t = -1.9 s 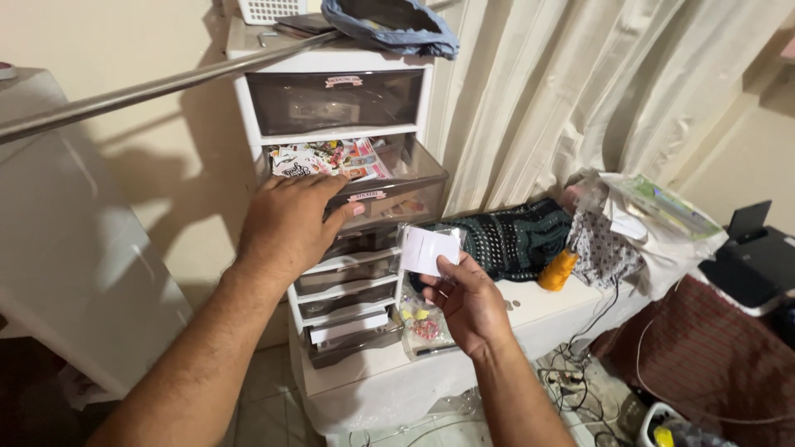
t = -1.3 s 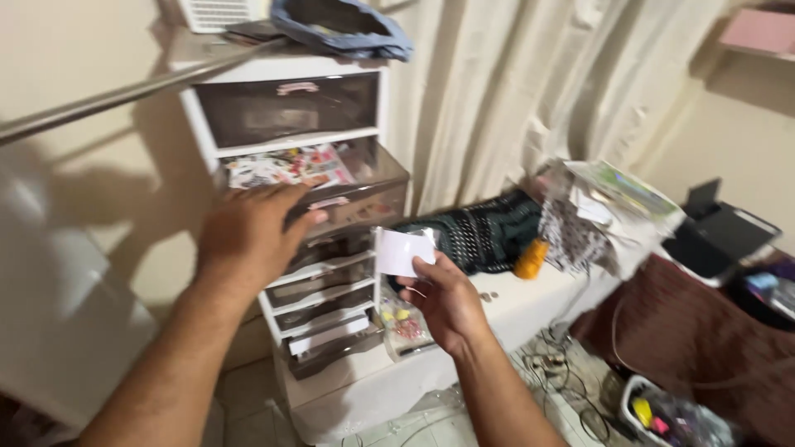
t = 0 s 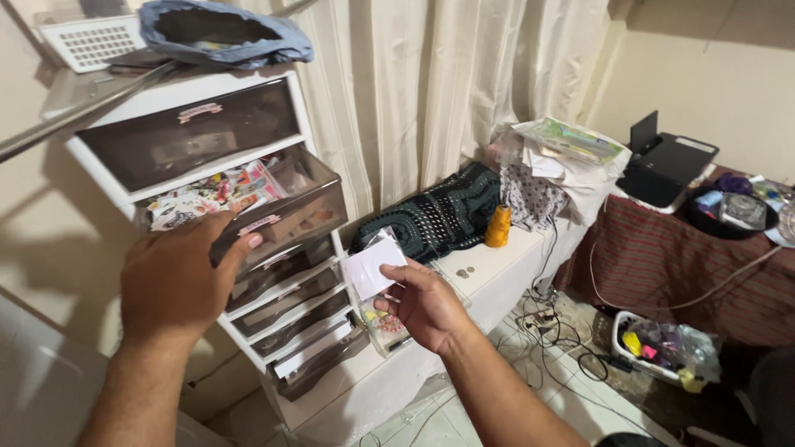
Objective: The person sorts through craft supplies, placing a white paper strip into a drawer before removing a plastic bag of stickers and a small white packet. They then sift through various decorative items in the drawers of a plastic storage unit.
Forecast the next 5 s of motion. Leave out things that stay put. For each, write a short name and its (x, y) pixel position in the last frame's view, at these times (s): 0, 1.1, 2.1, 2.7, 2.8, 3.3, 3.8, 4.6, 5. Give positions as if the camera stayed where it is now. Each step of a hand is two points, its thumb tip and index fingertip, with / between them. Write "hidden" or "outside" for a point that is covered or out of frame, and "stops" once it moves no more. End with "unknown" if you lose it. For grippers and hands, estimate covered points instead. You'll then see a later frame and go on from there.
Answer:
small clear packet with white card and pink item: (374, 267) (388, 266) (389, 269) (394, 266) (395, 267) (340, 264) (190, 204) (217, 204) (213, 204)
smoky plastic drawer of stickers: (246, 214) (247, 212) (251, 216) (253, 214) (254, 215) (255, 228) stops
left hand: (252, 240)/(229, 214) (251, 241)/(229, 214) (254, 245)/(234, 225) (254, 247)/(233, 225) (255, 244)/(235, 223) (289, 241)/(312, 235) (170, 206)/(150, 170) (187, 217)/(182, 202) (227, 241)/(206, 219)
right hand: (388, 267)/(376, 260) (401, 266)/(391, 255) (392, 271)/(387, 260) (399, 267)/(393, 260) (400, 268)/(394, 261) (357, 283)/(359, 276) (364, 277)/(347, 269) (299, 248)/(288, 192) (323, 247)/(328, 191)

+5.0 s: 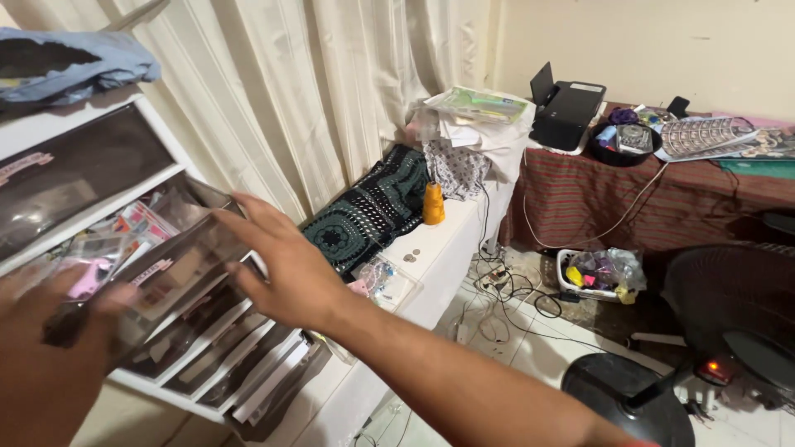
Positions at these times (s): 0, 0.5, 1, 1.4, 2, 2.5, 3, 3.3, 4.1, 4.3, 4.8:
smoky plastic drawer of stickers: (147, 271) (145, 270) (132, 262) (131, 260) (132, 261) (132, 263) (139, 266) (139, 268) (132, 271) stops
left hand: (115, 294)/(83, 276) (90, 322)/(76, 297) (43, 335)/(50, 313) (51, 322)/(52, 305) (57, 327)/(58, 305) (48, 336)/(52, 314) (61, 329)/(75, 309) (65, 325)/(75, 306) (63, 327)/(55, 309) (60, 330)/(52, 312) (54, 328)/(48, 313)
right hand: (233, 271)/(219, 210) (228, 296)/(189, 218) (234, 283)/(178, 216) (233, 279)/(176, 212) (236, 277)/(175, 211) (229, 280)/(174, 214) (234, 284)/(178, 219) (232, 285)/(179, 218) (218, 281)/(183, 212) (216, 283)/(181, 213) (210, 282)/(181, 210)

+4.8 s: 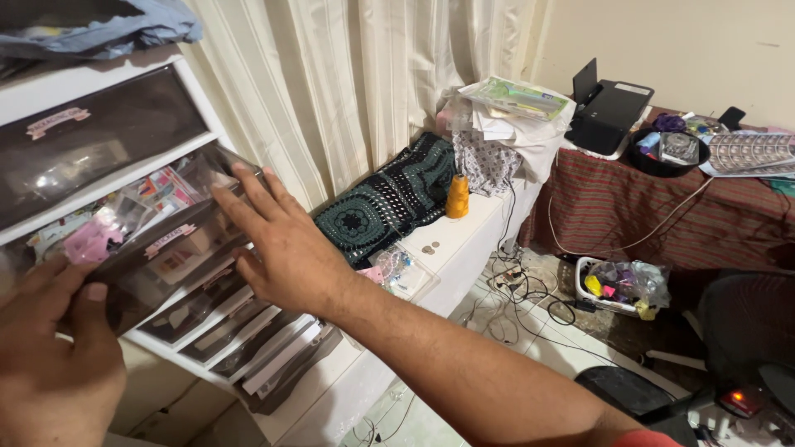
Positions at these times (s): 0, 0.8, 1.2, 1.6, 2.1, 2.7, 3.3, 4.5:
left hand: (90, 291)/(86, 276) (160, 257)/(128, 226) (156, 265)/(124, 223) (151, 263)/(112, 228) (146, 256)/(103, 240) (144, 261)/(107, 240) (148, 254)/(113, 239) (139, 258)/(113, 247)
right hand: (242, 258)/(218, 183) (225, 205)/(234, 180) (236, 210)/(243, 180) (247, 209)/(238, 161) (254, 223)/(235, 154) (257, 232)/(238, 157) (257, 232)/(237, 157) (250, 233)/(238, 158)

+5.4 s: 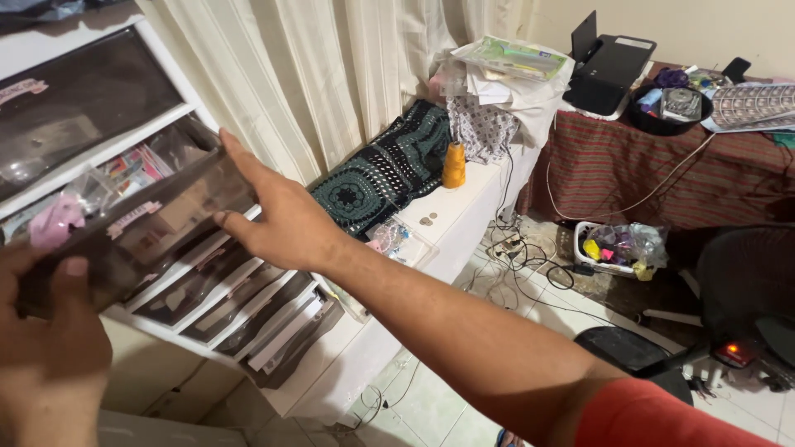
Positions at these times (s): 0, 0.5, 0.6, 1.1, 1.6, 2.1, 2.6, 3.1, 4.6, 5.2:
smoky plastic drawer of stickers: (137, 223) (131, 212) (131, 209) (127, 204) (122, 203) (124, 209) (132, 208) (142, 218) (125, 200) (132, 196)
left hand: (73, 264)/(46, 250) (66, 238)/(29, 210) (68, 233)/(18, 208) (47, 247)/(24, 242) (36, 245)/(21, 233) (72, 255)/(3, 209) (59, 239)/(45, 231) (70, 222)/(75, 219) (85, 228)/(82, 214) (112, 254)/(99, 220)
right hand: (219, 220)/(224, 119) (208, 217)/(215, 122) (205, 212)/(211, 115) (205, 206)/(206, 109) (208, 206)/(193, 112) (217, 217)/(187, 122) (210, 185)/(178, 123) (203, 174)/(181, 145) (202, 191)/(172, 136) (220, 222)/(185, 153)

